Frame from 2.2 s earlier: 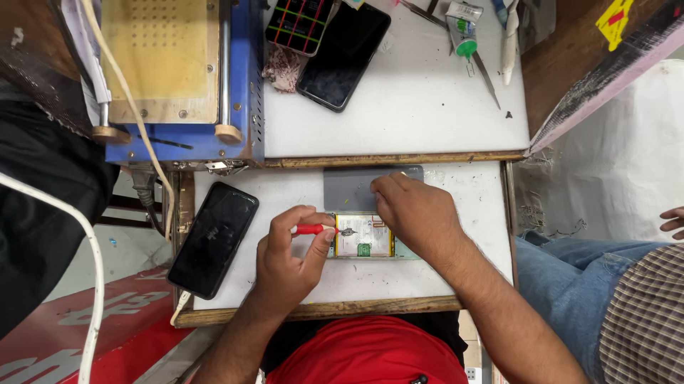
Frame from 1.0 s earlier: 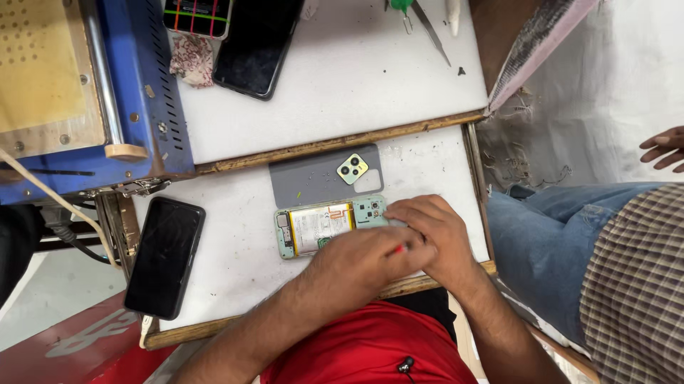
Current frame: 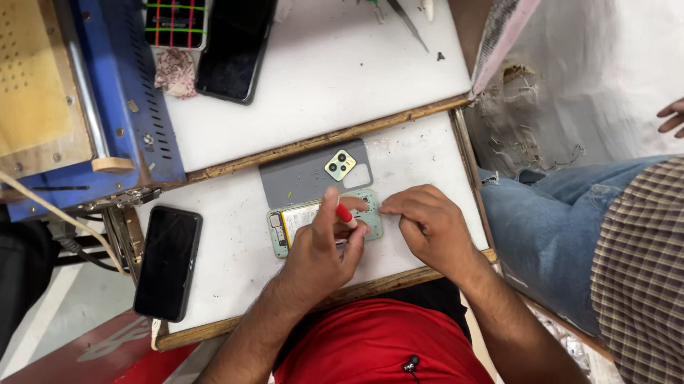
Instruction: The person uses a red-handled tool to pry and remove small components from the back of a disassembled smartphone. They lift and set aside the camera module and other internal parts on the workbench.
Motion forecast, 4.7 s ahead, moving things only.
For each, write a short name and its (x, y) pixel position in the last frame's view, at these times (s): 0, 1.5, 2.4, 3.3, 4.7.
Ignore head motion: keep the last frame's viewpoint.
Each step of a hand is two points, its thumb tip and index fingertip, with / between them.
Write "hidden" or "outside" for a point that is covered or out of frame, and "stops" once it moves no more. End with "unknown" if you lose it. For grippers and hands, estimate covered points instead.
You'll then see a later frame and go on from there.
red-handled screwdriver: (347, 217) hidden hidden (297, 209) (287, 213)
left hand: (362, 229)/(337, 192) (385, 229)/(400, 216) (394, 227)/(392, 211) (314, 207)/(286, 190) (301, 212)/(271, 196)
right hand: (410, 212)/(388, 207) (425, 210)/(416, 181) (408, 223)/(404, 200) (398, 217)/(403, 218) (352, 171)/(353, 163)

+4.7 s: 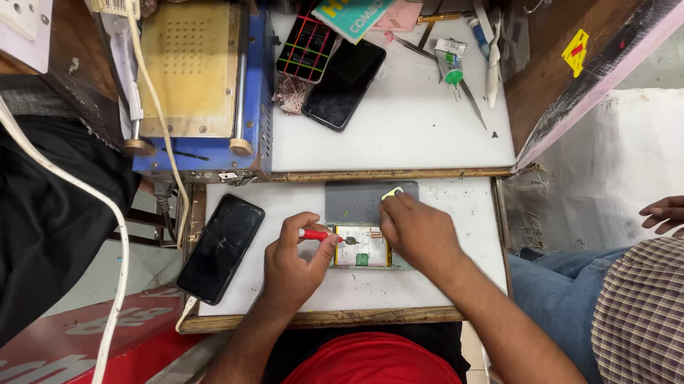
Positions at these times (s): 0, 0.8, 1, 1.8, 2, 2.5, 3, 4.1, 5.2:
red-handled screwdriver: (324, 236) (389, 262) (392, 264) (412, 269) (417, 270) (429, 274) hidden (365, 245) (398, 258)
left hand: (335, 239)/(314, 217) (404, 271)/(399, 240) (406, 273)/(398, 246) (413, 275)/(421, 265) (413, 273)/(429, 271) (424, 280)/(442, 274) (418, 275)/(440, 266) (377, 249)/(361, 224) (415, 265)/(402, 238)
right hand: (386, 214)/(388, 208) (428, 267)/(417, 253) (424, 274)/(410, 257) (416, 268)/(410, 253) (418, 267)/(412, 252) (422, 266)/(411, 247) (423, 269)/(416, 254) (413, 280)/(416, 274) (501, 255)/(513, 240)

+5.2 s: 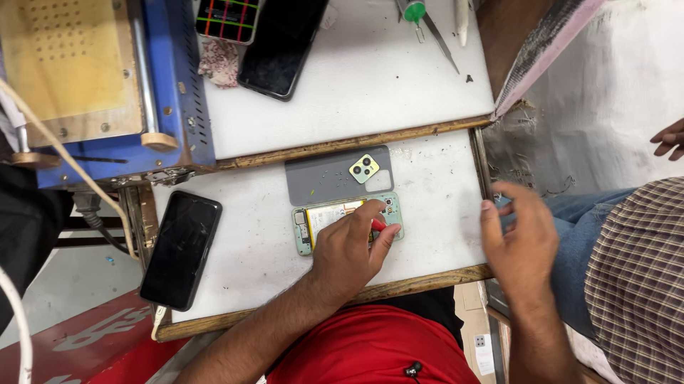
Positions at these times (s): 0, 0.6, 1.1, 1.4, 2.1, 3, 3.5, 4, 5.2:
red-handled screwdriver: (378, 226) (383, 228) (388, 230) (395, 231) hidden (244, 246) (321, 220) (313, 240) hidden
opened mint-green phone with exposed battery: (342, 220) (342, 220) (342, 220) (342, 220) (342, 220) (342, 220) (354, 226) (353, 240) (342, 231)
left hand: (397, 230)/(380, 205) (406, 250)/(416, 236) (402, 231)/(387, 210) (403, 232)/(389, 213) (400, 250)/(419, 234) (272, 237)/(259, 210) (357, 264)/(349, 202) (356, 271)/(354, 219) (399, 255)/(389, 237)
right hand: (488, 206)/(499, 188) (412, 239)/(407, 222) (407, 240)/(405, 224) (406, 240)/(404, 224) (406, 246)/(404, 230) (423, 242)/(417, 239) (481, 203)/(483, 206) (424, 233)/(424, 208) (390, 259)/(385, 222)

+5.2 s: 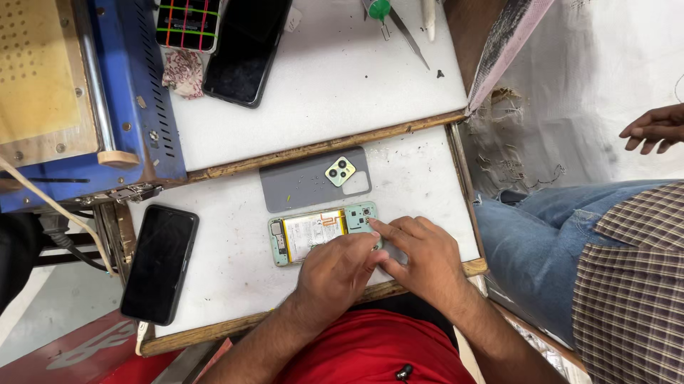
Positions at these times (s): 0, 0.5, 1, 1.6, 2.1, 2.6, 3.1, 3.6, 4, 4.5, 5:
red-handled screwdriver: hidden hidden hidden (194, 254) (174, 259) (198, 246) (183, 231) (183, 231) (183, 231) (183, 231) hidden
opened mint-green phone with exposed battery: (324, 231) (324, 231) (324, 231) (324, 231) (324, 231) (324, 231) (324, 231) (328, 240) (322, 228) (347, 223) (339, 225)
left hand: (385, 255)/(373, 237) (390, 261)/(398, 246) (395, 252)/(397, 230) (253, 239)/(208, 213) (266, 236)/(228, 206) (260, 239)/(223, 209) (314, 259)/(291, 213) (326, 267)/(303, 227) (313, 246)/(282, 226) (294, 243)/(278, 231) (266, 197)/(257, 190)
right hand: (380, 258)/(373, 222) (380, 253)/(377, 227) (387, 256)/(388, 236) (397, 258)/(393, 247) (408, 250)/(405, 243) (409, 259)/(407, 243) (396, 230)/(396, 224) (372, 187)/(358, 179) (389, 231)/(380, 204) (401, 201)/(394, 194) (387, 202)/(380, 197)

